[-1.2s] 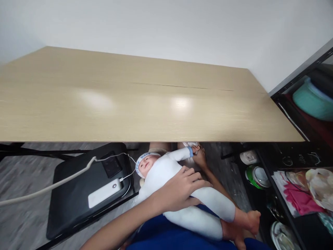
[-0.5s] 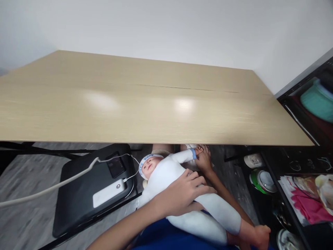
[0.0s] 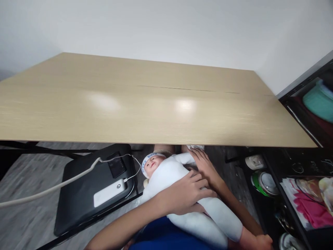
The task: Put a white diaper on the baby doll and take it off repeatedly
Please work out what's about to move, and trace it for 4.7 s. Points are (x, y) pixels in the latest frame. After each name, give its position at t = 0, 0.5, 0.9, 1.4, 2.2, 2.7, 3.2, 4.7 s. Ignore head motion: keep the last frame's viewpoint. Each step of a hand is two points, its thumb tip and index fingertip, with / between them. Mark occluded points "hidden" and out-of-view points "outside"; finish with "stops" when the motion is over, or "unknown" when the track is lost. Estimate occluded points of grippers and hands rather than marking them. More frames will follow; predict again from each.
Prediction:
baby doll in white outfit: (181, 192) (179, 195) (182, 202) (192, 166) (181, 102) (180, 82) (179, 77) (183, 82)
white diaper: (196, 148) (196, 148) (196, 148) (196, 148) (196, 148) hidden hidden (197, 160)
left hand: (211, 213)/(217, 196) (144, 193)/(146, 189) (152, 210)/(148, 196) (159, 162)/(159, 149) (166, 103)/(156, 102) (167, 84)/(157, 84) (163, 85)/(157, 82) (199, 160)/(195, 163)
right hand: (189, 164)/(184, 152) (183, 163)/(180, 161) (189, 165)/(184, 157) (209, 137)/(208, 131) (202, 105)/(205, 103) (197, 87)/(200, 86) (199, 89)/(203, 88) (198, 158)/(196, 157)

